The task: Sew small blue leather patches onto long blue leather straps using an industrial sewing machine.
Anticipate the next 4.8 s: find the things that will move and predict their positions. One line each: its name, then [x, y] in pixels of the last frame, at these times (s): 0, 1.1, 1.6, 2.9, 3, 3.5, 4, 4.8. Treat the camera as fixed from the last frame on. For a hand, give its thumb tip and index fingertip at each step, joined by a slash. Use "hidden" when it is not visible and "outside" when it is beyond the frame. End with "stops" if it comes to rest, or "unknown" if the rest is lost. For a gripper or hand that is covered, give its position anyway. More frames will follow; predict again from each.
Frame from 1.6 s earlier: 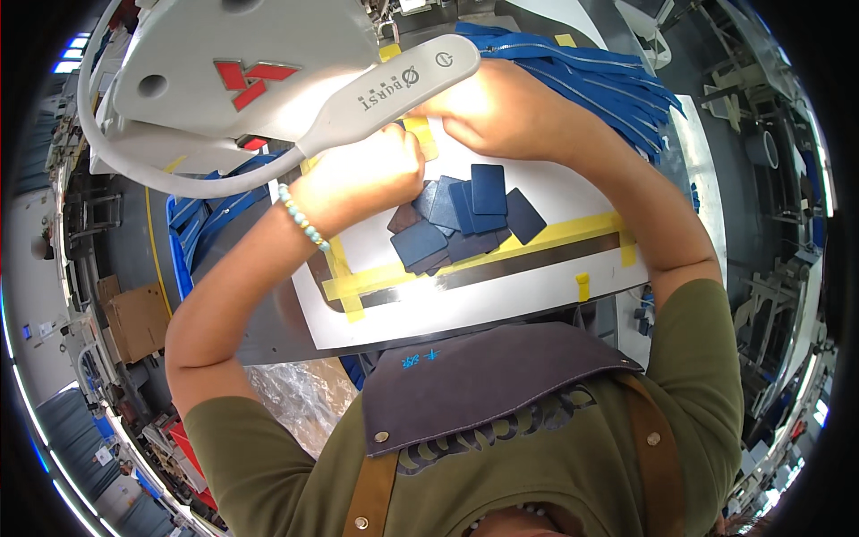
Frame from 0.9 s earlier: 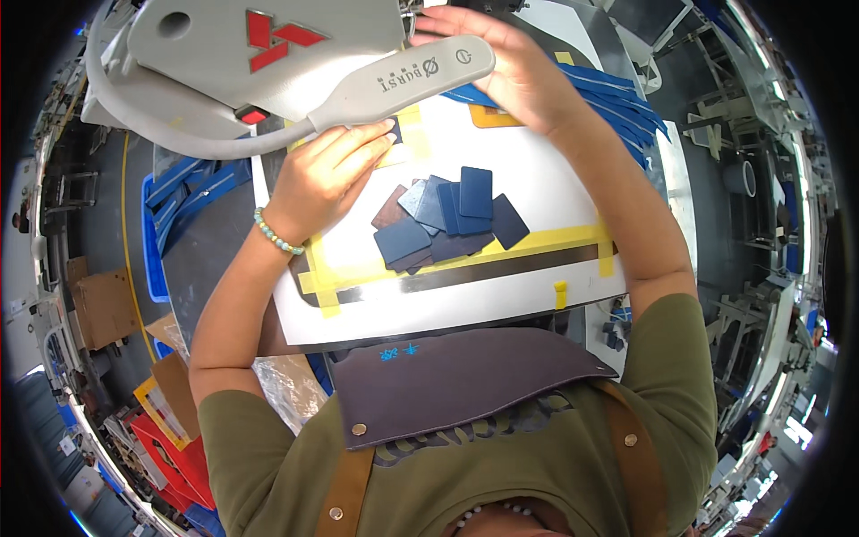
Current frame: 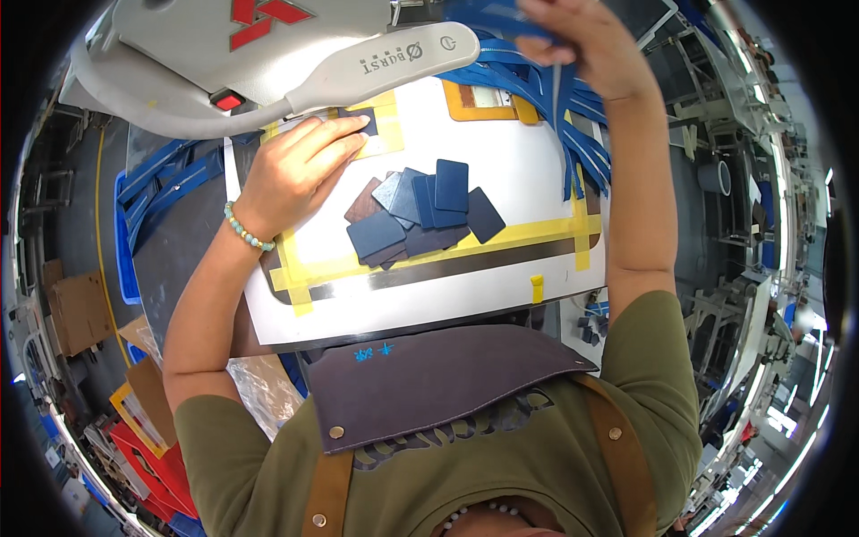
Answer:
blue zipper strap: [517, 24] [428, 117] [456, 127] [469, 124] [470, 124] [452, 122] [455, 127] [443, 123]
bundle of blue zipper straps: [550, 91] [550, 91] [529, 95] outside outside [533, 42] [528, 54] [529, 54]
right hand: [528, 5]/[515, 14] [404, 111]/[408, 115] [515, 97]/[491, 31] outside outside [432, 59]/[402, 20] [407, 52]/[406, 16] [445, 130]/[437, 103]

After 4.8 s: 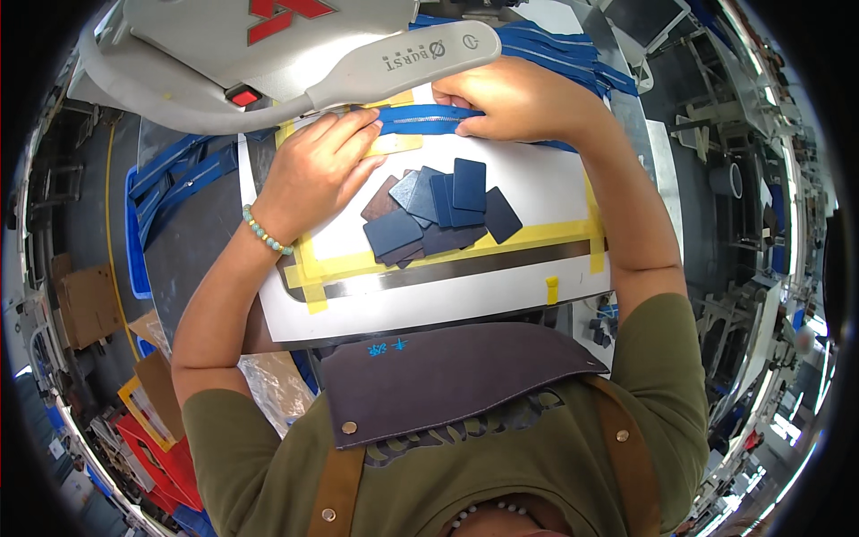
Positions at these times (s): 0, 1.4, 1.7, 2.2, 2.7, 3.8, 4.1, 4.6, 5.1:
blue zipper strap: [463, 122] [457, 115] [459, 117] [465, 112] [474, 107] [446, 110] [442, 114] [381, 122] [375, 131]
left hand: [374, 160]/[376, 127] [374, 162]/[378, 132] [377, 162]/[381, 132] [376, 161]/[379, 132] [376, 162]/[381, 132] [376, 164]/[381, 132] [375, 163]/[379, 131] [365, 158]/[365, 130] [353, 182]/[358, 136]
right hand: [465, 129]/[457, 101] [453, 106]/[429, 106] [442, 104]/[422, 97] [421, 85]/[398, 49] [430, 45]/[399, 18] [454, 119]/[445, 105] [449, 117]/[438, 103] [423, 140]/[399, 127] [426, 148]/[396, 138]

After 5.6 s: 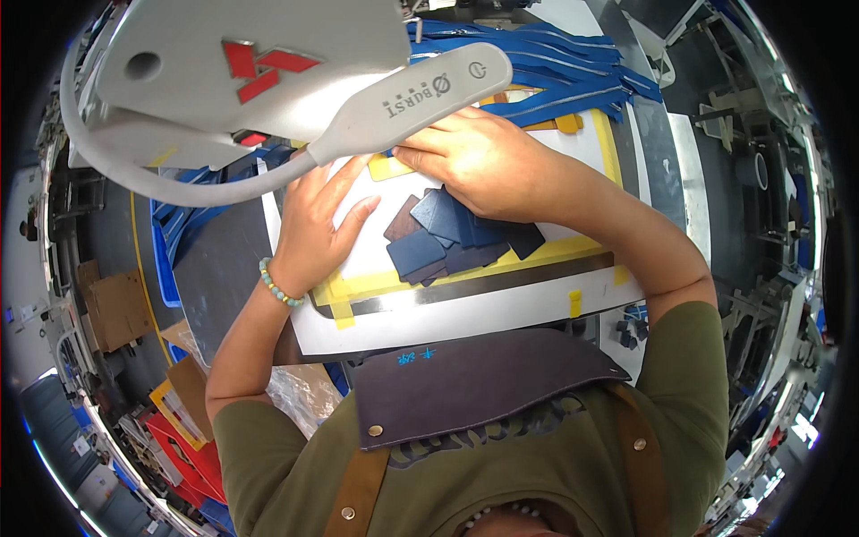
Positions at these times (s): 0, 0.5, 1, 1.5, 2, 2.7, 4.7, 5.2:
blue zipper strap: [396, 146] [401, 142] [447, 137] [407, 146] [402, 145] [406, 141] [402, 141] [399, 136]
left hand: [370, 204]/[373, 152] [375, 210]/[377, 151] [389, 206]/[389, 154] [396, 194]/[394, 153] [388, 196]/[389, 154] [380, 186]/[397, 156] [364, 177]/[392, 152] [372, 174]/[392, 151]
right hand: [439, 172]/[410, 153] [438, 166]/[406, 146] [468, 137]/[432, 127] [452, 164]/[423, 151] [455, 157]/[425, 151] [466, 148]/[434, 143] [476, 160]/[437, 143] [474, 158]/[435, 144]

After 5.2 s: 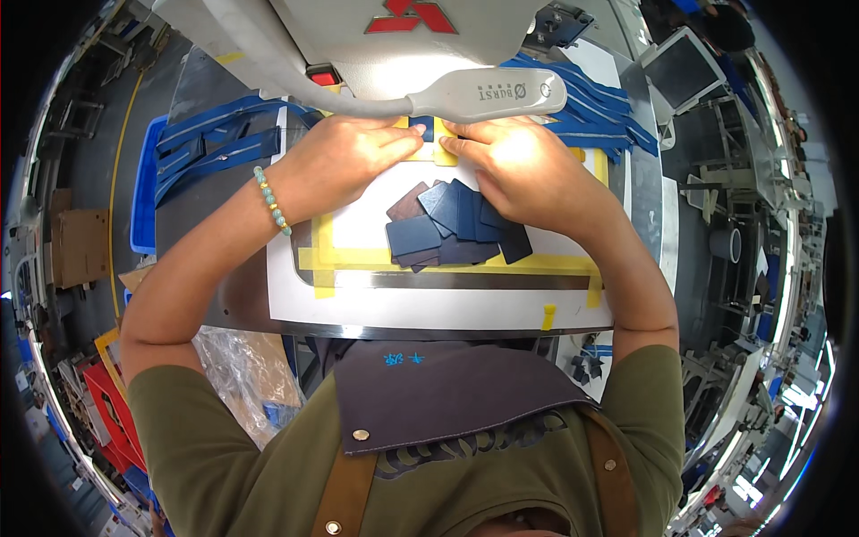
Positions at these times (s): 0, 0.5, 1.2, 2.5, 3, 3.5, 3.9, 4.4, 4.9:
blue zipper strap: [427, 129] [452, 128] [487, 127] [239, 216] [200, 138] [215, 144] stops
small dark blue leather patch: [419, 126] hidden hidden [326, 139] [331, 132] [290, 132] stops
small dark blue leather patch: hidden hidden hidden [468, 235] [468, 235] [468, 235] [461, 223] [454, 190] [432, 151]
left hand: [388, 157]/[413, 141] [375, 152]/[404, 133] [375, 148]/[398, 125] [269, 117]/[342, 114] [183, 120]/[204, 103] [114, 136]/[112, 138] [360, 176]/[377, 160] [432, 212]/[460, 194] [411, 176]/[414, 162]
right hand: [487, 167]/[456, 145] [488, 155]/[456, 132] [488, 136]/[473, 107] [486, 460]/[417, 444] outside [558, 312]/[536, 291] [475, 240]/[461, 217] [471, 199]/[463, 191] [458, 169]/[451, 130]

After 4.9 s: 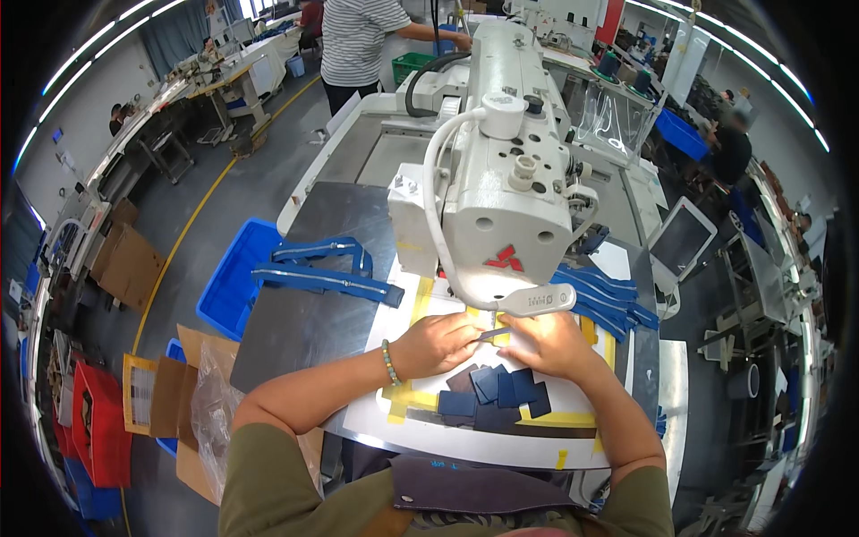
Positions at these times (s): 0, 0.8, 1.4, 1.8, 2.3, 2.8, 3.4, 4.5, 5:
small dark blue leather patch: [493, 333] [480, 313] stops
left hand: [475, 347]/[479, 338] [459, 330]/[473, 321] [464, 332]/[467, 328] [464, 328]/[468, 326] [464, 330]/[474, 326] [460, 325]/[454, 322] [482, 315]/[474, 315] [462, 327]/[471, 322] [465, 330]/[472, 322]
right hand: [506, 347]/[505, 319] [522, 315]/[512, 294] [513, 331]/[499, 319] [515, 334]/[501, 326] [505, 336]/[492, 327] [505, 339]/[488, 325] [495, 343]/[482, 330] [572, 283]/[573, 266] [567, 280]/[569, 271]

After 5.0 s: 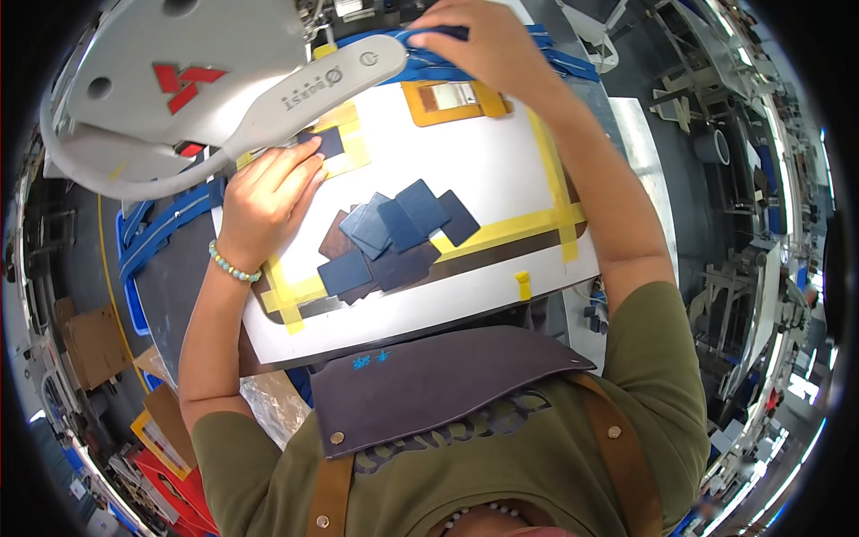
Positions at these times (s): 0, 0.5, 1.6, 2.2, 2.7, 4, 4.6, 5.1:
blue zipper strap: [450, 35] [421, 71] [408, 116] [401, 124] [421, 115] [378, 123] [398, 124] [402, 123]
left hand: [314, 174]/[315, 160] [306, 174]/[305, 164] [330, 182]/[326, 157] [326, 183]/[327, 153] [346, 182]/[337, 153] [313, 178]/[310, 162] [324, 185]/[318, 156] [327, 186]/[329, 152]
right hand: [425, 42]/[424, 30] [419, 83]/[410, 70] [427, 109]/[410, 96] [382, 136]/[360, 124] [408, 88]/[380, 56] [390, 146]/[368, 143] [399, 122]/[389, 114] [403, 129]/[394, 122]

